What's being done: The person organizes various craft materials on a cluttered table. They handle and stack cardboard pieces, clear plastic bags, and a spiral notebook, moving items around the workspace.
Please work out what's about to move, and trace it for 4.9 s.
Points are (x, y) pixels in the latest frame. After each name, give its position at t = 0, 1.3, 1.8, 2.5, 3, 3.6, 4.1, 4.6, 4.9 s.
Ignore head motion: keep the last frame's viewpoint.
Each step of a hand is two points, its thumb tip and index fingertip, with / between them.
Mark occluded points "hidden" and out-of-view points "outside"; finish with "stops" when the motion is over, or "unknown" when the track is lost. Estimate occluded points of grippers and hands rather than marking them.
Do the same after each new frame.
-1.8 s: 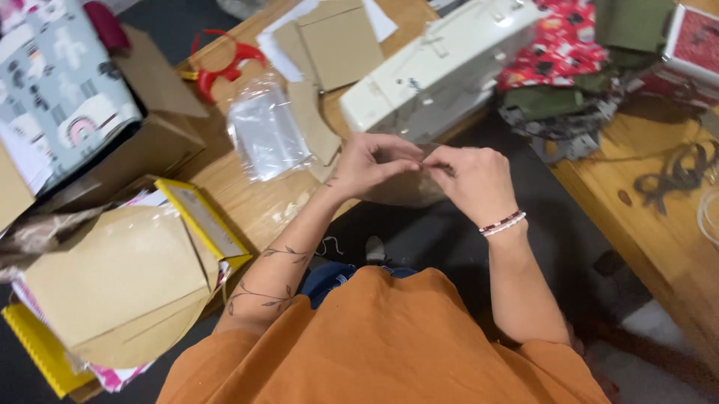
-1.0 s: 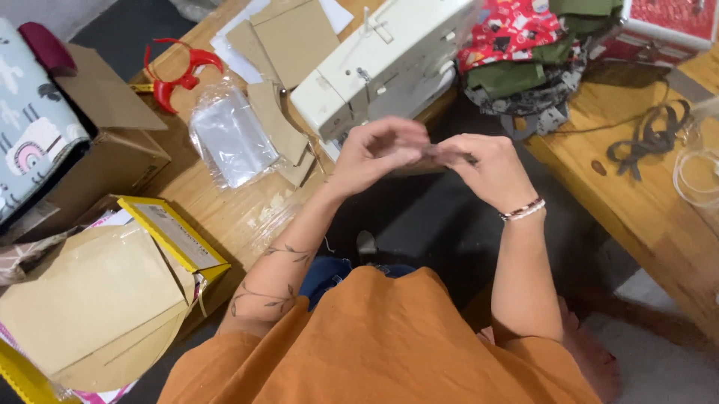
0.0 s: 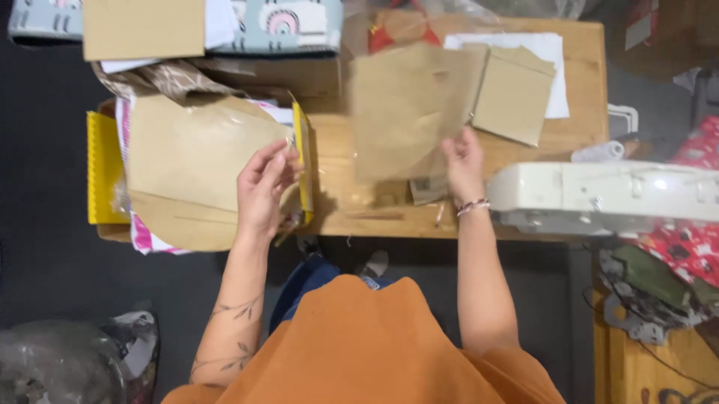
clear bag of kraft pattern pieces: (407, 110) (512, 87) (509, 95) stops
tapered kraft paper pattern sheet: (197, 151) (197, 151) (197, 151) (182, 109) (236, 119) (229, 118) (306, 136) (282, 138) (305, 96)
plain kraft paper pattern sheet: hidden hidden hidden (230, 219) (230, 219) (252, 209) (180, 144) (212, 179) (133, 74)
left hand: (283, 157)/(283, 143) (274, 163)/(279, 157) (280, 204)/(249, 174) (123, 191)/(124, 182) (131, 173)/(133, 172) (214, 205)/(205, 209) (122, 169)/(101, 181) (153, 245)/(145, 231) (64, 165)/(71, 130)
right hand: (444, 136)/(463, 124) (476, 98)/(490, 99) (379, 154)/(379, 143) (293, 162)/(296, 145) (304, 147)/(312, 138) (297, 160)/(295, 166) (322, 164)/(333, 151) (319, 121)/(324, 105) (343, 116)/(360, 104)

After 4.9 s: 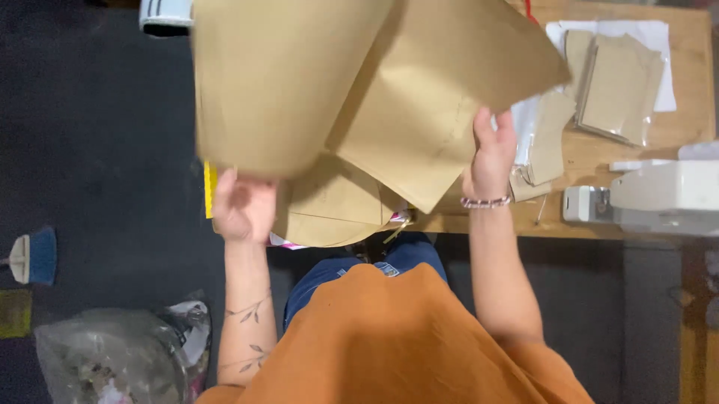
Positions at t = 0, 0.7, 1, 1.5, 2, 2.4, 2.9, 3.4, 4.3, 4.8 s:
tapered kraft paper pattern sheet: (444, 95) (394, 186) (369, 197) hidden hidden hidden hidden hidden hidden hidden
plain kraft paper pattern sheet: (281, 73) (397, 112) (392, 111) outside outside outside outside outside (318, 102) (371, 138)
kraft paper sheet with yellow tag: (292, 23) (292, 23) (292, 23) (292, 23) (292, 23) (292, 23) (297, 11) outside (324, 96) (378, 129)
left hand: (232, 167)/(232, 132) (287, 123)/(297, 108) (320, 151)/(312, 125) (309, 137)/(311, 123) (301, 178)/(273, 145) (300, 156)/(289, 141) (250, 46)/(237, 34) (273, 69)/(268, 58) (275, 115)/(279, 104) (323, 147)/(326, 127)
right hand: (486, 117)/(499, 104) (436, 164)/(445, 146) (469, 142)/(446, 123) (482, 2)/outside outside (373, 127)/(380, 115) (435, 17)/outside (316, 52)/(293, 35) (383, 149)/(382, 109) (402, 156)/(404, 132)

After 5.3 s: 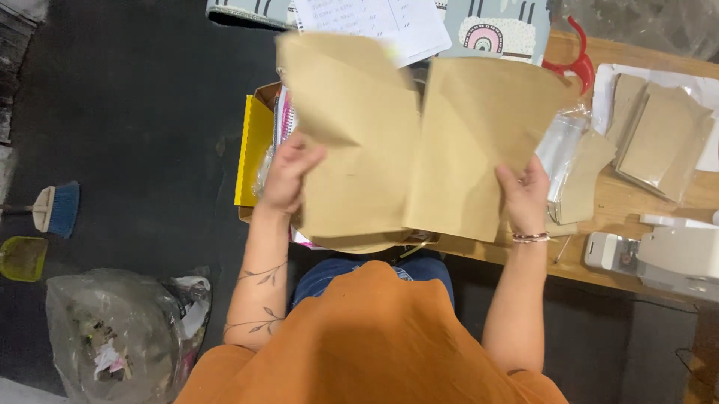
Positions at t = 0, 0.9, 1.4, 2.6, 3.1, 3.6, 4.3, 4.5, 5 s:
plain kraft paper pattern sheet: (477, 146) (501, 118) (438, 253) (402, 195) (438, 226) (517, 220) (594, 218) (592, 215) (522, 163)
kraft paper sheet with yellow tag: (351, 137) (420, 160) (415, 165) (394, 209) hidden hidden hidden (569, 170) (567, 202)
left hand: (323, 148)/(321, 142) (373, 163)/(362, 131) (360, 153)/(350, 118) (362, 200)/(359, 183) (440, 187)/(442, 182) (468, 200)/(480, 171) (510, 199)/(506, 174) (499, 196)/(491, 178) (440, 150)/(430, 130)
right hand: (504, 167)/(516, 151) (461, 178)/(477, 154) (455, 187)/(456, 168) (446, 207)/(457, 197) (439, 219)/(453, 184) (503, 212)/(507, 200) (559, 190)/(561, 174) (558, 182)/(557, 167) (569, 170)/(567, 160)

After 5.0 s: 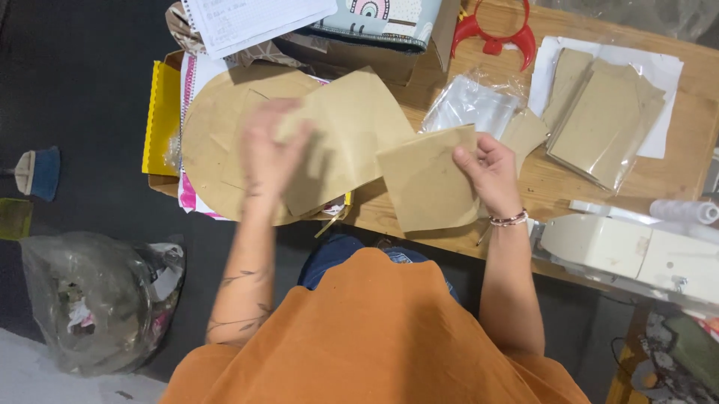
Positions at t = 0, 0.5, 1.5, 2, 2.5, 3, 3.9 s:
plain kraft paper pattern sheet: (337, 137) (350, 159) stops
kraft paper sheet with yellow tag: (433, 182) (432, 207) (437, 201) (423, 215) (382, 164) (402, 203) (422, 202)
left hand: (311, 122)/(298, 101) (445, 138)/(446, 143) (418, 173)/(427, 157) (453, 159)/(433, 162) (398, 104)/(405, 113) (437, 142)/(414, 155) (393, 183)/(379, 195)
right hand: (454, 149)/(456, 138) (435, 169)/(434, 164) (464, 147)/(460, 142) (427, 175)/(426, 169) (450, 192)/(437, 195) (419, 161)/(413, 160) (435, 145)/(430, 150)

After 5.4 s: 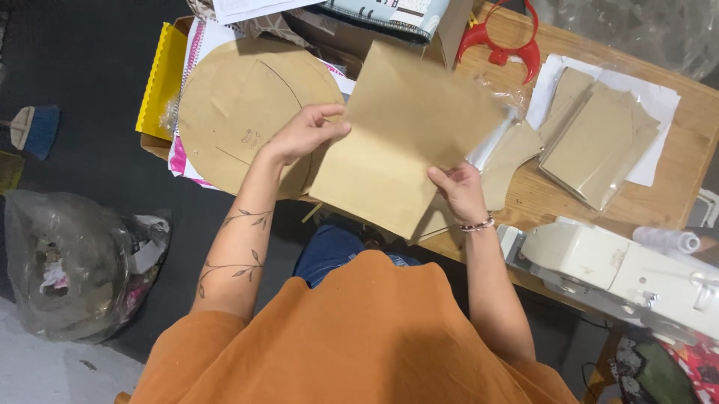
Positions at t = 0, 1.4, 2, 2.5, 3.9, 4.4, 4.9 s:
plain kraft paper pattern sheet: (402, 140) (420, 160) (413, 187) (423, 183) (451, 200) (427, 170) (438, 176)
left hand: (347, 127)/(349, 112) (371, 160)/(377, 148) (378, 151)/(387, 145) (383, 145)/(380, 129) (452, 126)/(434, 126) (427, 80)/(403, 82) (426, 96)/(428, 91)
right hand: (430, 174)/(437, 175) (453, 190)/(456, 162) (459, 178)/(451, 171) (474, 179)/(464, 173) (433, 141)/(434, 136) (435, 174)/(443, 180) (460, 196)/(463, 190)

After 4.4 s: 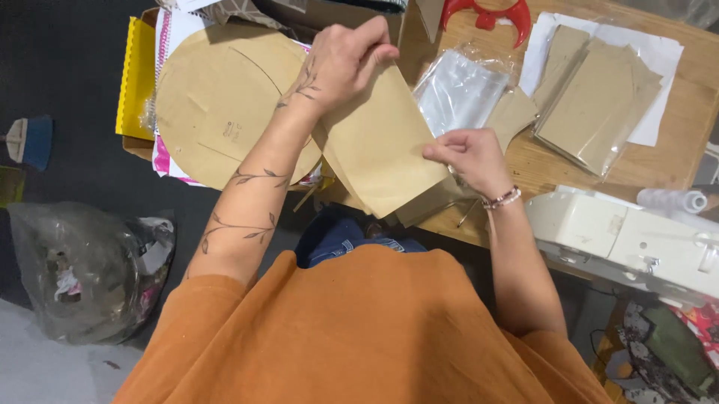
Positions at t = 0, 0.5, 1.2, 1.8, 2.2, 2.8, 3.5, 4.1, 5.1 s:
plain kraft paper pattern sheet: (380, 144) (406, 153) (470, 132) (429, 151) (434, 152) (474, 148) (479, 157) (467, 146) (451, 160)
kraft paper sheet with yellow tag: (425, 206) (425, 206) (419, 184) (414, 173) (433, 160) (469, 155) (473, 165) (464, 154) (449, 167)
pack of clear plastic bags: (461, 94) (461, 94) (461, 94) (461, 94) (461, 94) (505, 73) (507, 111) (435, 145) (474, 140)
left hand: (400, 48)/(376, 54) (405, 67)/(408, 62) (403, 161)/(399, 144) (396, 120)/(393, 111) (393, 124)/(395, 115) (440, 104)/(449, 80) (466, 93)/(455, 102) (422, 119)/(425, 114) (441, 78)/(444, 79)
right hand: (421, 151)/(430, 156) (452, 171)/(455, 165) (513, 169)/(511, 160) (475, 165)/(471, 155) (448, 172)/(467, 157) (491, 175)/(493, 180) (489, 187)/(498, 183) (484, 176)/(490, 167) (476, 181)/(495, 168)

